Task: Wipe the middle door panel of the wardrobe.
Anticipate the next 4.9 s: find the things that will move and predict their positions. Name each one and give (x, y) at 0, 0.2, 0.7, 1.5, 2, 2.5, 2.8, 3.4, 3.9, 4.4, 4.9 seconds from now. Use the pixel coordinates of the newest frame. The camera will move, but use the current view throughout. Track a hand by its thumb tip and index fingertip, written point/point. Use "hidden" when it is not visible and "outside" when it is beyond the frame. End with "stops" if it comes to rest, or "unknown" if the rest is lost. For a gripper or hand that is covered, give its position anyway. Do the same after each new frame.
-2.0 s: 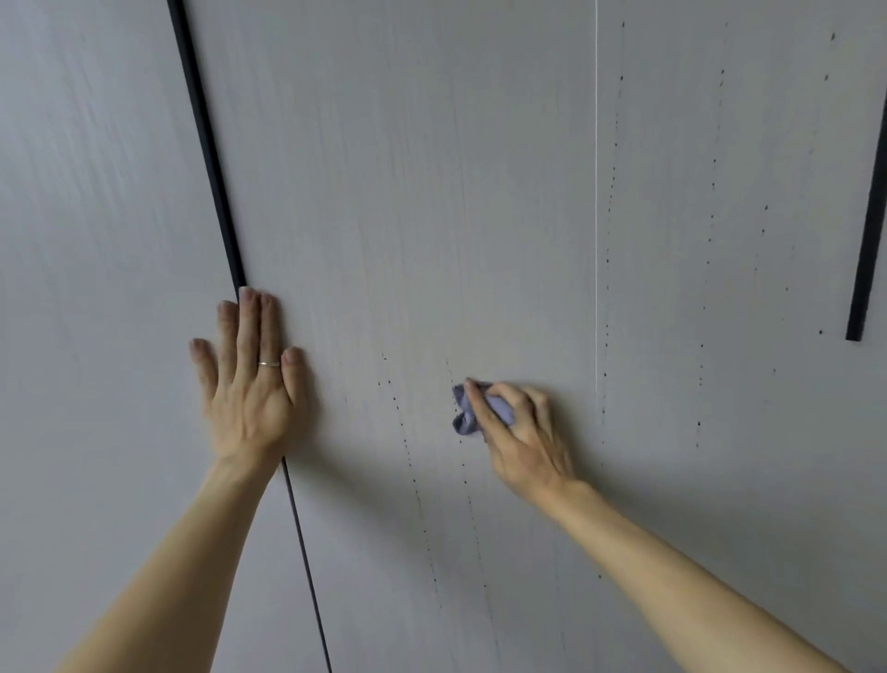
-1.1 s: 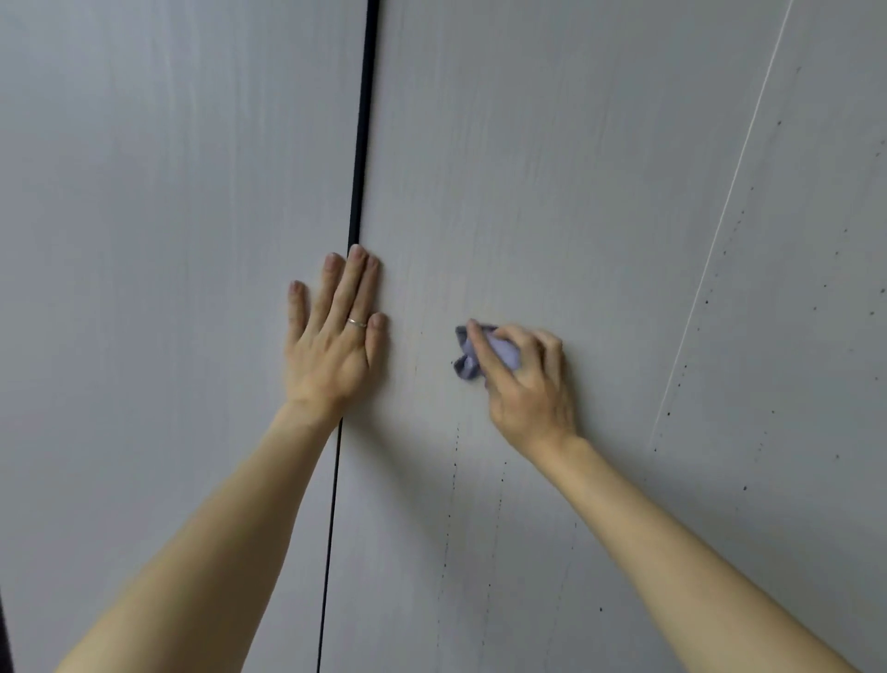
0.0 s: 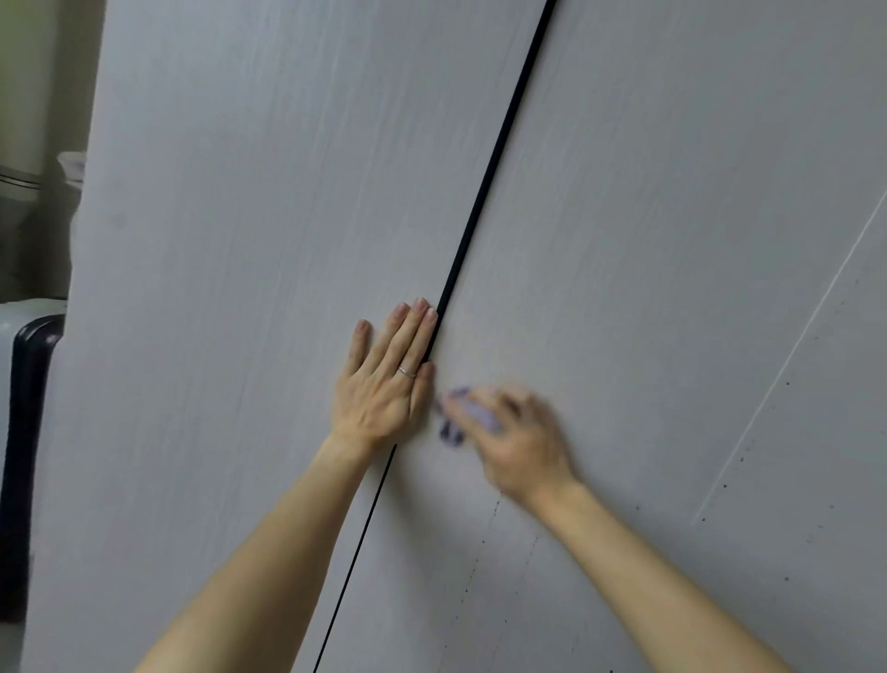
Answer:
purple rag: (468, 416) (508, 419) (496, 489) (623, 449) (684, 453) (663, 503) (585, 598) (526, 578) (464, 575) (414, 514) (486, 526)
left hand: (418, 355)/(419, 308) (417, 358)/(418, 308) (422, 403)/(426, 354) (420, 415)/(420, 368) (423, 417)/(424, 367) (423, 415)/(428, 368) (424, 415)/(430, 368) (427, 416)/(428, 368) (386, 556)/(379, 506) (368, 572)/(362, 519) (383, 589)/(359, 535)
right hand: (470, 412)/(446, 390) (529, 414)/(497, 394) (510, 501)/(482, 477) (630, 463)/(638, 433) (692, 464)/(696, 441) (663, 515)/(670, 490) (587, 609)/(584, 587) (532, 583)/(522, 567) (480, 570)/(458, 557) (426, 514)/(411, 496) (496, 527)/(493, 508)

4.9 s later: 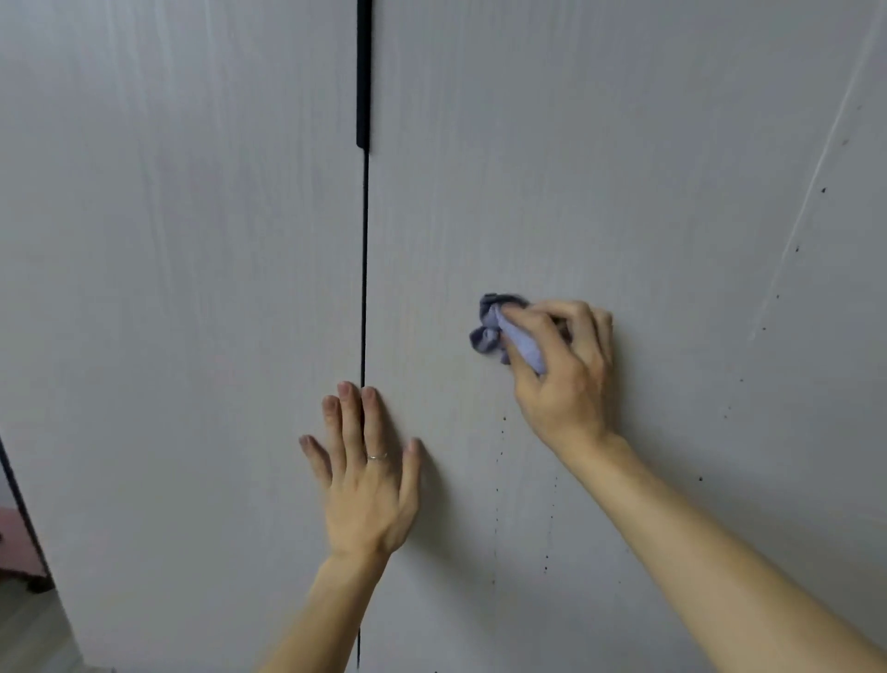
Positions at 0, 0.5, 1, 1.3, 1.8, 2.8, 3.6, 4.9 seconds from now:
purple rag: (509, 330) (548, 349) (700, 407) (575, 448) (613, 485) (523, 455) (418, 552) (506, 589)
left hand: (408, 442)/(362, 387) (412, 452)/(366, 392) (468, 473)/(434, 395) (455, 489)/(431, 394) (462, 488)/(437, 395) (416, 538)/(377, 484) (373, 618)/(348, 545) (436, 576)/(410, 526)
right hand: (522, 331)/(512, 304) (553, 359)/(557, 331) (691, 412)/(706, 395) (573, 459)/(580, 435) (606, 500)/(628, 482) (535, 465)/(521, 438) (432, 537)/(409, 538) (516, 616)/(494, 587)

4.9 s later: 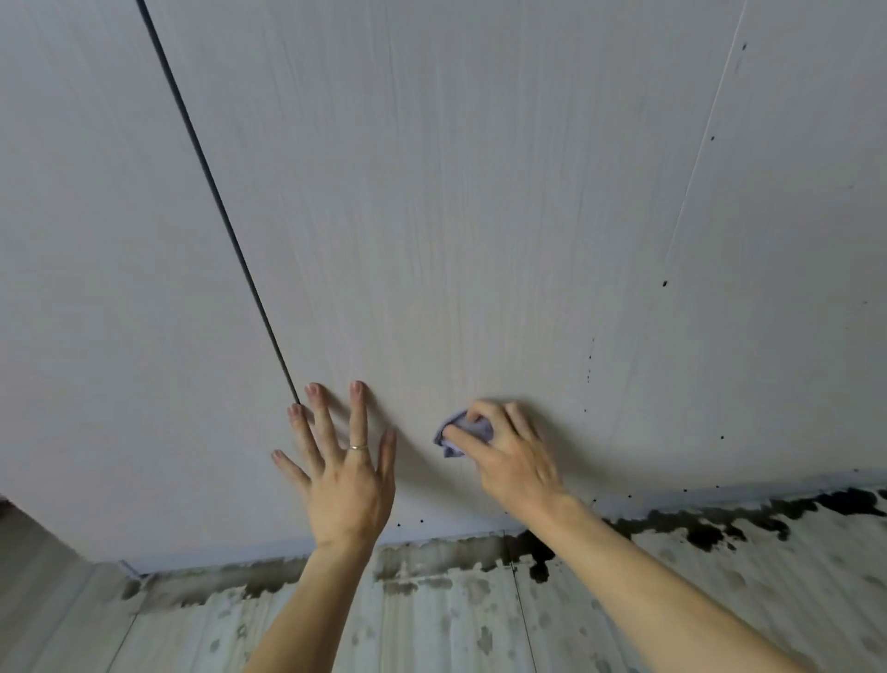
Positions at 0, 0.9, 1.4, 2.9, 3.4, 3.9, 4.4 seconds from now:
purple rag: (463, 433) (568, 320) (573, 345) (520, 445) (494, 453) (537, 473) (518, 493)
left hand: (386, 432)/(348, 389) (390, 446)/(351, 388) (392, 457)/(351, 390) (358, 496)/(321, 429) (352, 507)/(316, 437) (364, 527)/(333, 458) (339, 536)/(330, 462)
right hand: (477, 455)/(448, 432) (580, 332)/(567, 306) (581, 364)/(582, 330) (517, 458)/(524, 437) (490, 466)/(500, 444) (532, 469)/(542, 458) (518, 490)/(526, 477)

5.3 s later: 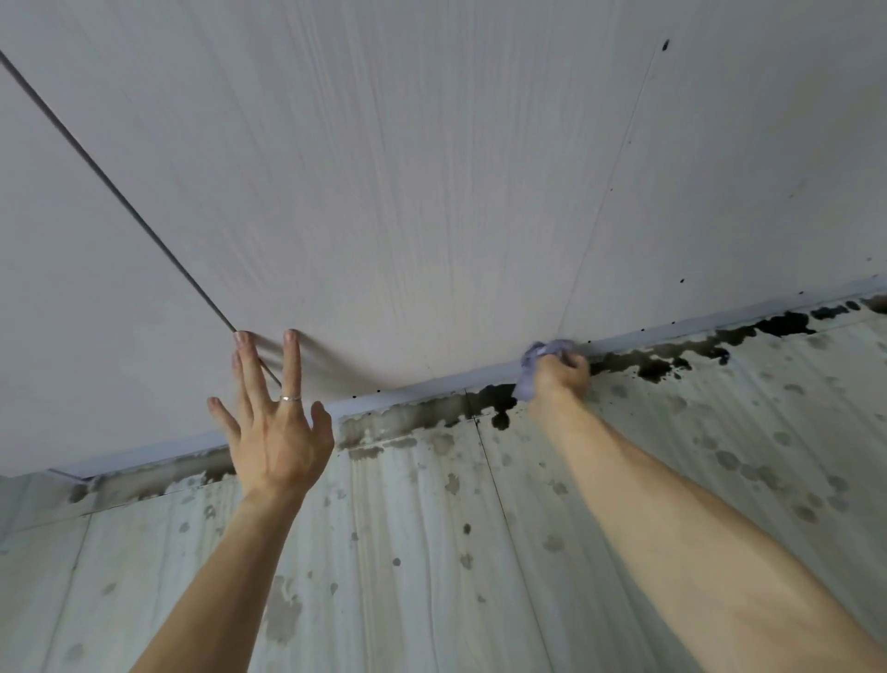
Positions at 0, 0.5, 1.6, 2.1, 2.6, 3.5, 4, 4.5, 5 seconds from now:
purple rag: (542, 362) (489, 382) (365, 382) (375, 392) (411, 399) (483, 373) (421, 383) (528, 356) (374, 428)
left hand: (318, 406)/(284, 334) (302, 418)/(283, 340) (258, 399)/(235, 330) (258, 400)/(234, 333) (232, 416)/(229, 338) (245, 417)/(232, 338) (243, 430)/(231, 344) (275, 432)/(261, 348) (243, 442)/(237, 363)
right hand: (537, 370)/(544, 351) (493, 379)/(492, 366) (365, 379)/(378, 370) (374, 384)/(384, 375) (410, 400)/(419, 391) (488, 377)/(495, 362) (426, 382)/(428, 370) (531, 366)/(533, 353) (373, 417)/(373, 400)

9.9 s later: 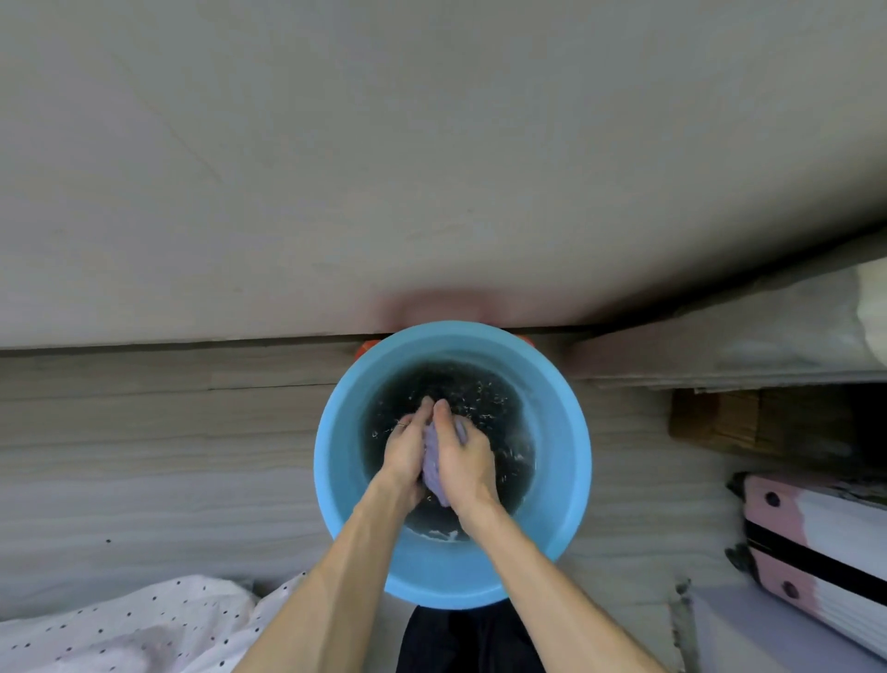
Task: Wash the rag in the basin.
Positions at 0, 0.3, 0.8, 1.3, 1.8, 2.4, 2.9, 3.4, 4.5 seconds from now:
purple rag: (434, 458) (444, 460) (435, 443) (452, 461) (470, 481) (504, 490) (503, 488) hidden (443, 441)
left hand: (430, 408)/(427, 422) (445, 401)/(468, 422) (429, 415)/(437, 414) (447, 409)/(463, 432) (451, 440)/(471, 456) (376, 482)/(374, 434) (377, 484)/(374, 432) (373, 484)/(369, 437) (465, 406)/(457, 461)
right hand: (436, 405)/(420, 429) (465, 398)/(464, 421) (435, 422)/(444, 437) (460, 414)/(447, 430) (468, 440)/(465, 453) (483, 466)/(488, 473) (491, 459)/(501, 510) (495, 458)/(498, 507) (530, 474)/(536, 442)

